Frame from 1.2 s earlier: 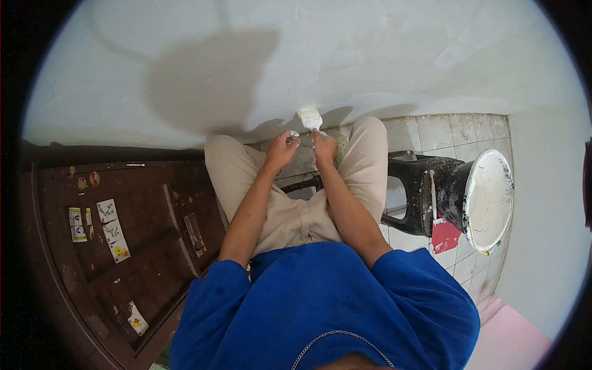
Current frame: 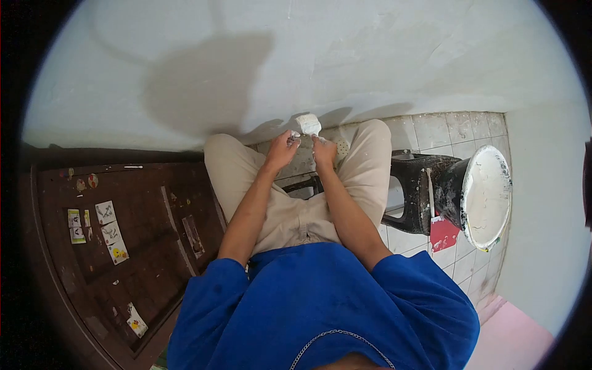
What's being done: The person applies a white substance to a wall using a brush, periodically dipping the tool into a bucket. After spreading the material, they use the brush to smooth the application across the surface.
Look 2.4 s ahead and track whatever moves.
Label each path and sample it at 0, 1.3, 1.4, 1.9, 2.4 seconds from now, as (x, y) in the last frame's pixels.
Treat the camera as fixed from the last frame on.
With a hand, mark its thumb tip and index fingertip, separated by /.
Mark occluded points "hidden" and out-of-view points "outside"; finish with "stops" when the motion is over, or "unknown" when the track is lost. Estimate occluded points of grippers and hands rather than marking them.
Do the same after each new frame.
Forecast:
white-coated paintbrush: (310, 127) (327, 123) (326, 122) (343, 101) (329, 123)
left hand: (299, 140)/(294, 138) (310, 137)/(305, 135) (312, 136)/(307, 134) (317, 137)/(312, 134) (319, 139)/(314, 136)
right hand: (312, 135)/(313, 146) (330, 132)/(330, 143) (330, 132)/(330, 142) (350, 115)/(343, 124) (332, 130)/(332, 142)

